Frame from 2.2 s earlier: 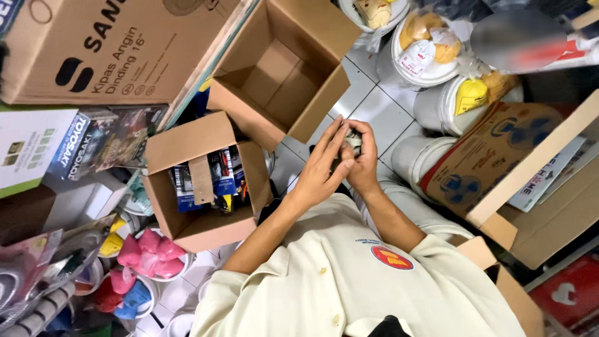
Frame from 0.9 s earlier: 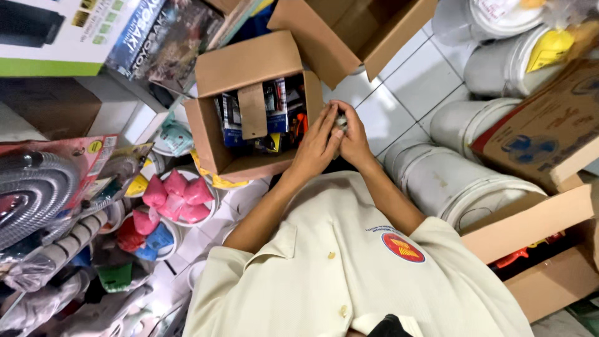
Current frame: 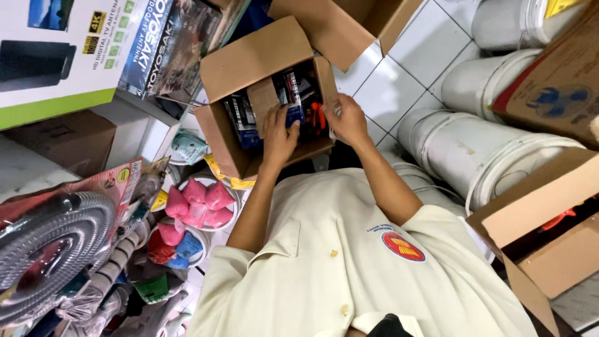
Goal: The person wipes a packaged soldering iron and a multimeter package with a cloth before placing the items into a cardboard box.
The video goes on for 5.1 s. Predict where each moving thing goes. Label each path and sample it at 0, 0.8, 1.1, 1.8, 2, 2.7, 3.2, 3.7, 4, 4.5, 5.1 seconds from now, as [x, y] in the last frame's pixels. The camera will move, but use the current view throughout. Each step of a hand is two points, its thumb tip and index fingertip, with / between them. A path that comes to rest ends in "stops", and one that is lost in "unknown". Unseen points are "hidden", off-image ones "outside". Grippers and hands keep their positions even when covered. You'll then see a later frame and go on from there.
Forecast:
off-white wiping cloth: [337, 112] [349, 84] [357, 84] [460, 80] [455, 82] [443, 88] [431, 81] [442, 60] [439, 66] [454, 54] [411, 85]
empty cardboard box: [348, 17] [310, 11] [322, 9] [447, 11] [443, 23] [418, 58] [411, 62] [422, 48] [416, 49] [447, 56] [447, 56]
left hand: [297, 124]/[286, 106] [334, 54]/[314, 65] [347, 59]/[333, 59] [453, 47]/[429, 15] [453, 47]/[455, 21] [425, 65]/[425, 50] [430, 51]/[410, 44] [440, 35]/[425, 22] [443, 32]/[429, 17] [464, 54]/[453, 44] [418, 88]/[408, 68]
right hand: [325, 108]/[334, 101] [347, 48]/[357, 43] [364, 59]/[370, 51] [478, 53]/[492, 44] [483, 52]/[487, 50] [455, 65]/[456, 72] [434, 63]/[426, 67] [450, 43]/[454, 38] [450, 47]/[450, 44] [459, 53]/[456, 50] [405, 81]/[401, 76]

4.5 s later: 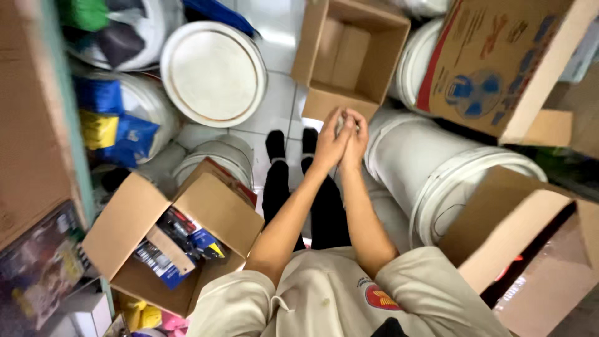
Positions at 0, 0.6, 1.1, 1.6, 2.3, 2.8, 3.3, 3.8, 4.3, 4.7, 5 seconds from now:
off-white wiping cloth: [344, 120] [243, 200] hidden hidden hidden hidden hidden hidden hidden [242, 103] [281, 148]
cardboard box of packaged tools: [173, 242] [173, 242] [160, 182] [167, 176] [178, 180] [217, 185] [237, 117] [239, 55] [230, 51] [243, 18] [243, 18]
blue multimeter package: [163, 203] [163, 203] [163, 203] [163, 203] [163, 203] [163, 203] [163, 203] [163, 203] [163, 203] [224, 24] [232, 48]
small cardboard strip: [169, 248] [169, 248] [169, 248] [169, 248] [169, 248] [169, 248] [169, 248] [169, 248] [169, 248] [194, 64] [219, 126]
left hand: [350, 123]/[340, 107] [224, 228]/[211, 196] [152, 227]/[128, 212] [128, 231]/[100, 217] [84, 228]/[75, 228] [88, 240]/[90, 243] [106, 155]/[108, 161] [139, 82]/[137, 88] [132, 82]/[84, 72] [168, 114]/[122, 76] [216, 170]/[159, 96]
right hand: [349, 118]/[347, 113] [231, 197]/[230, 189] [153, 229]/[169, 212] [172, 215]/[191, 201] [193, 204]/[207, 199] [239, 229]/[251, 221] [258, 151]/[272, 148] [270, 29]/[286, 30] [219, 48]/[241, 48] [216, 75]/[220, 68] [250, 122]/[244, 117]

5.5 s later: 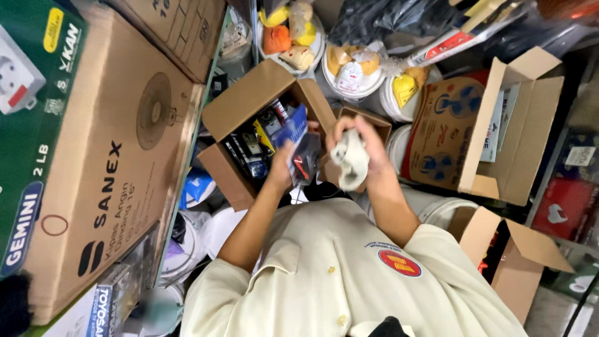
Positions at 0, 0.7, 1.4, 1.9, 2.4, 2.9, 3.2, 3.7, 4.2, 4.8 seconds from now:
off-white wiping cloth: [350, 159] [362, 130] [426, 92] [426, 75] [441, 92] [459, 66] [437, 57] [426, 77] [426, 86] [438, 43]
blue multimeter package: [299, 147] [350, 103] [375, 106] [399, 75] [398, 55] [411, 35] [413, 33] [416, 35] [416, 31] [417, 27]
left hand: [288, 138]/[314, 119] [327, 93]/[361, 99] [354, 77]/[390, 91] [372, 54]/[401, 59] [357, 39]/[404, 30] [373, 20]/[412, 17] [388, 21]/[420, 23] [391, 15]/[426, 26] [393, 9]/[426, 21] [397, 9]/[433, 21]
right hand: [360, 118]/[341, 138] [347, 132]/[352, 116] [413, 86]/[416, 84] [418, 69]/[419, 62] [440, 80]/[436, 73] [444, 63]/[452, 50] [424, 73]/[430, 55] [415, 82]/[421, 75] [415, 85]/[420, 77] [428, 58]/[447, 41]

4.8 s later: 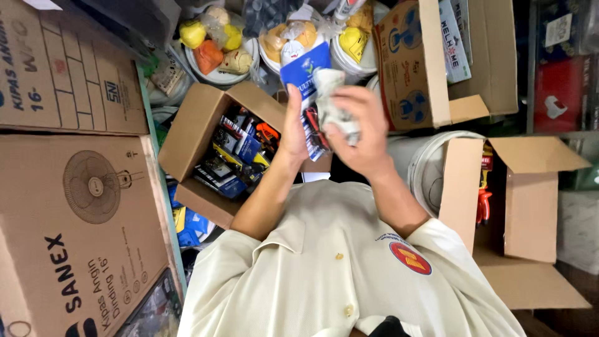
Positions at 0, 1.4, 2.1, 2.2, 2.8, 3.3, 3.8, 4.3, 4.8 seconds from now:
off-white wiping cloth: [335, 108] [356, 59] [315, 78] [308, 78] [336, 85] [323, 58] [349, 95] [341, 94] [340, 103]
blue multimeter package: [309, 98] [268, 52] [273, 35] [282, 30] [269, 32] [310, 33] [270, 23] [275, 22] [280, 31]
left hand: [284, 84]/[329, 71] [214, 38]/[283, 8] [245, 19]/[276, 3] [252, 17]/[287, 4] [219, 33]/outside [279, 39]/[323, 11] [195, 18]/outside [207, 6]/outside [248, 30]/outside
right hand: [333, 124]/[342, 104] [345, 55]/[340, 40] [309, 83]/[306, 65] [305, 86]/[297, 67] [325, 85]/[330, 71] [327, 68]/[327, 49] [358, 68]/[344, 65] [338, 69]/[335, 71] [339, 73]/[334, 72]

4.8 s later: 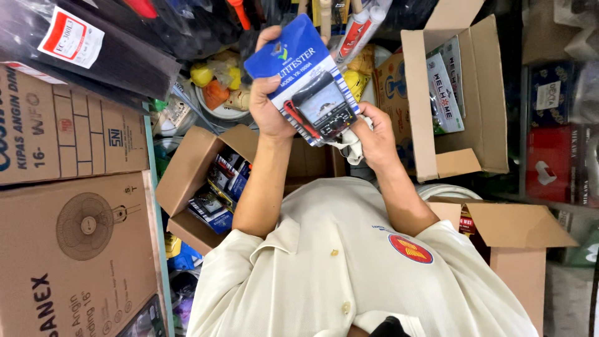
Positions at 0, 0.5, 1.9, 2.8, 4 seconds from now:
off-white wiping cloth: [350, 145] [382, 133] hidden hidden outside
blue multimeter package: [302, 81] [337, 82] hidden hidden hidden
left hand: [277, 81]/[280, 31] [312, 55]/[330, 18] unknown
right hand: [351, 118]/[347, 117] [356, 146]/[363, 108] unknown

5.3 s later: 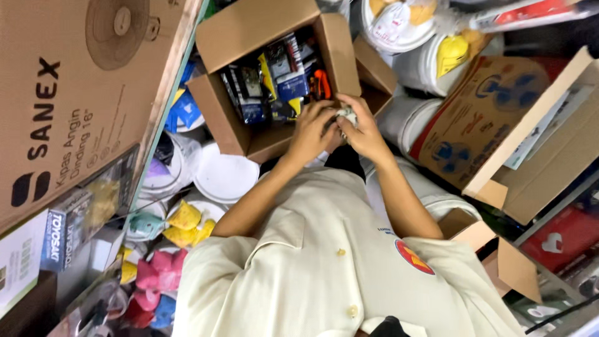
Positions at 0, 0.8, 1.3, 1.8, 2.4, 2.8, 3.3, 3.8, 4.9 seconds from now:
off-white wiping cloth: [346, 118] [297, 108] [294, 101] [375, 104] [450, 79] [413, 37] [418, 32] [395, 88] [435, 64]
blue multimeter package: [286, 68] [286, 68] [294, 75] [322, 91] [346, 67] [356, 68] [351, 56] [347, 23] [367, 15]
left hand: [333, 125]/[335, 110] [291, 97]/[290, 81] [278, 100]/[280, 94] [257, 51]/[307, 55] [314, 73]/[331, 34] [346, 75]/[363, 31] [338, 69]/[348, 15] [310, 37]/outside [357, 41]/outside
right hand: [339, 120]/[339, 96] [291, 90]/[290, 90] [297, 80]/[299, 73] [377, 75]/[366, 74] [498, 50]/[479, 39] [411, 61]/[406, 33] [407, 58]/[438, 23] [396, 92]/[399, 65] [420, 77]/[465, 46]

